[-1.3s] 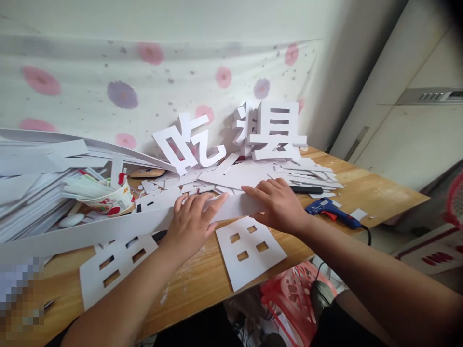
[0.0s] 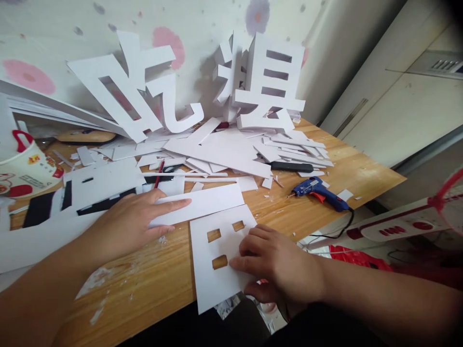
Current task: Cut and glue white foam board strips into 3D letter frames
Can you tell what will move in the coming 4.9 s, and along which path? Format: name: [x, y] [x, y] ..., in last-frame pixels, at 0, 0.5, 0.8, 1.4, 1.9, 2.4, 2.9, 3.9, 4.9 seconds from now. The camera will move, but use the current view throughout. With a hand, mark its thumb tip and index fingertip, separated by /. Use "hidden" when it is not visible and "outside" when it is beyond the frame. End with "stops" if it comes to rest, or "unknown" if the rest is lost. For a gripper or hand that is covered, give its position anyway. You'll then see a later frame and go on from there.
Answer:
long white foam board strip: [58, 239] [63, 239] [62, 236] [63, 242] [53, 248] [63, 246] [92, 240] [70, 248] [70, 248]
red pencil: [159, 174] [159, 174] [159, 174] [159, 174] [159, 174] [159, 174] [159, 174] [149, 194] [153, 156]
left hand: [170, 219]/[187, 200] [170, 218]/[189, 204] [170, 219]/[187, 209] [172, 222]/[192, 216] [166, 229]/[190, 223] [180, 253]/[192, 231] [177, 289]/[196, 237] [175, 316]/[200, 241] [170, 315]/[197, 242]
right hand: [245, 291]/[233, 269] [244, 293]/[231, 269] [244, 294]/[230, 269] [245, 293]/[230, 273] [245, 292]/[232, 277] [244, 293]/[229, 274] [240, 293]/[230, 274] [146, 184]/[154, 188] [139, 171]/[158, 174]

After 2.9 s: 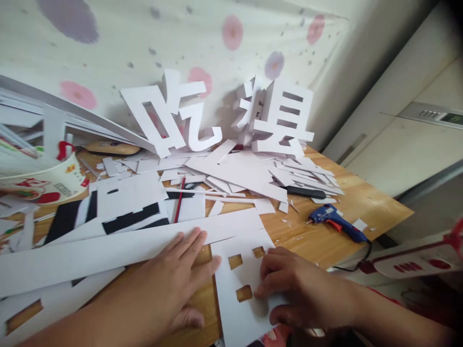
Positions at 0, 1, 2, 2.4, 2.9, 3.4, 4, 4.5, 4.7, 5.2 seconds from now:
long white foam board strip: [101, 254] [79, 261] stops
red pencil: [180, 200] [173, 208] [197, 175] [229, 207] [229, 205] [227, 203] [230, 199] [234, 196] [237, 197] [275, 187]
left hand: [201, 319]/[219, 259] outside/[223, 264] outside/[222, 264] [198, 343]/[222, 264] [196, 342]/[222, 264] outside/[222, 264] [193, 342]/[222, 264] [188, 342]/[222, 264] [190, 343]/[221, 264] [195, 252]/[201, 224]
right hand: [272, 328]/[259, 305] [171, 199]/[176, 203] [179, 188]/[192, 191] [206, 216]/[220, 222] [205, 216]/[218, 223] [204, 215]/[217, 220] [207, 207]/[217, 214] [208, 201]/[217, 209] [210, 199]/[216, 206] [275, 206]/[283, 212]

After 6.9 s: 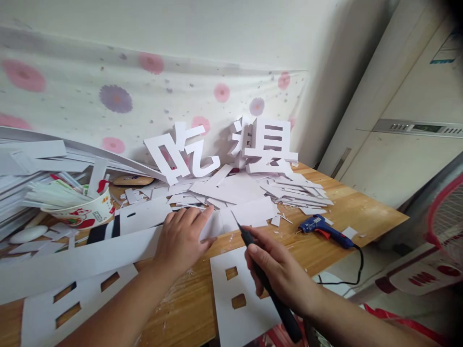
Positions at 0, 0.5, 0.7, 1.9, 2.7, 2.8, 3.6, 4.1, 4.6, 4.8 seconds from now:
long white foam board strip: [109, 254] [106, 258] [105, 258] [110, 258] [102, 255] [99, 256] [96, 268] [98, 286] [80, 277] [82, 277]
short white foam board strip: hidden hidden hidden hidden hidden hidden hidden hidden [240, 216] [239, 229]
black utility knife: [269, 281] [251, 278] [249, 277] [251, 285] [252, 297] [253, 296] [276, 233] [286, 250] hidden hidden
left hand: [213, 232]/[212, 208] [217, 235]/[214, 211] [216, 234]/[214, 212] [214, 233]/[213, 213] [204, 228]/[205, 206] [205, 227]/[205, 205] [205, 226]/[202, 205] [220, 237]/[214, 210] [208, 226]/[201, 202] [206, 225]/[201, 202]
right hand: [248, 244]/[239, 230] [231, 240]/[225, 238] [230, 240]/[225, 239] [231, 247]/[225, 241] [231, 263]/[226, 256] [233, 262]/[228, 257] [272, 229]/[267, 216] [244, 235]/[243, 194] [235, 234]/[240, 209] [237, 245]/[241, 222]

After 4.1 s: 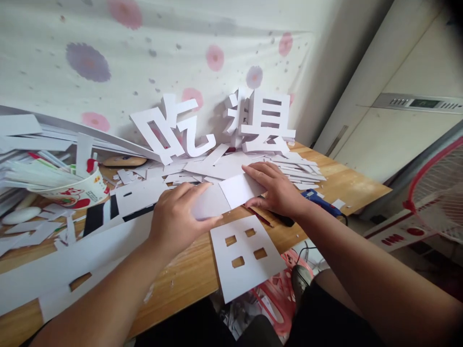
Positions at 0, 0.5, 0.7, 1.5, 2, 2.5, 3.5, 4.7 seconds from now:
long white foam board strip: [101, 252] [82, 246] [84, 247] [99, 266] [112, 239] [109, 240] [121, 235] [140, 238]
short white foam board strip: hidden [237, 191] [236, 203] [227, 204] [225, 212] [226, 211] [227, 199] [228, 200]
left hand: [218, 209]/[211, 184] [206, 199]/[198, 177] [204, 200]/[197, 177] [207, 223]/[214, 193] [200, 228]/[215, 205] [205, 226]/[215, 201] [208, 216]/[210, 193] [210, 220]/[214, 199]
right hand: [242, 206]/[240, 169] [233, 206]/[237, 185] [234, 217]/[238, 197] [242, 194]/[241, 192] [248, 210]/[241, 199] [248, 217]/[238, 204] [249, 203]/[241, 178] [249, 202]/[244, 173]

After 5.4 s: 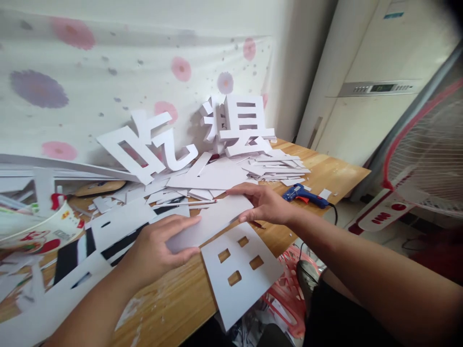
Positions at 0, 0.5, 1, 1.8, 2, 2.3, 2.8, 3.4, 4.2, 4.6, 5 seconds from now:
long white foam board strip: [90, 292] [47, 313] [52, 310] [80, 297] [76, 305] [95, 292] [98, 291] [67, 311] [77, 308] [70, 315] [62, 319]
short white foam board strip: [213, 220] [214, 220] [214, 225] [217, 232] [214, 239] stops
black utility knife: [251, 199] [251, 199] [251, 199] [251, 199] [251, 199] [251, 199] [251, 199] [251, 199] [264, 207] [241, 219] [239, 214]
left hand: [194, 245]/[198, 220] [193, 249]/[194, 220] [195, 254]/[191, 235] [198, 259]/[196, 233] [193, 266]/[194, 237] [194, 264]/[194, 236] [195, 265]/[196, 235] [198, 268]/[195, 242] [198, 272]/[192, 247] [199, 275]/[191, 250] [200, 276]/[193, 248]
right hand: [237, 223]/[226, 194] [238, 218]/[229, 198] [236, 224]/[229, 208] [243, 235]/[229, 214] [241, 245]/[227, 220] [252, 232]/[242, 223] [255, 230]/[251, 232] [254, 232]/[250, 233] [269, 209]/[266, 202] [252, 204]/[240, 202] [233, 218]/[234, 199]

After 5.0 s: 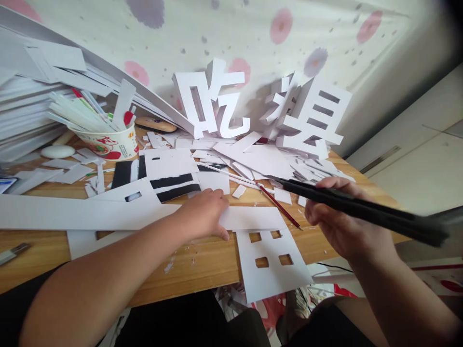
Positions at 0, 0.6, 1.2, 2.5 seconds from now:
short white foam board strip: [251, 218] [238, 218] stops
black utility knife: [358, 210] [255, 191] [249, 189] [244, 186]
right hand: [316, 209]/[323, 189] [238, 186]/[249, 191] [234, 184]/[244, 191] [231, 182]/[241, 190]

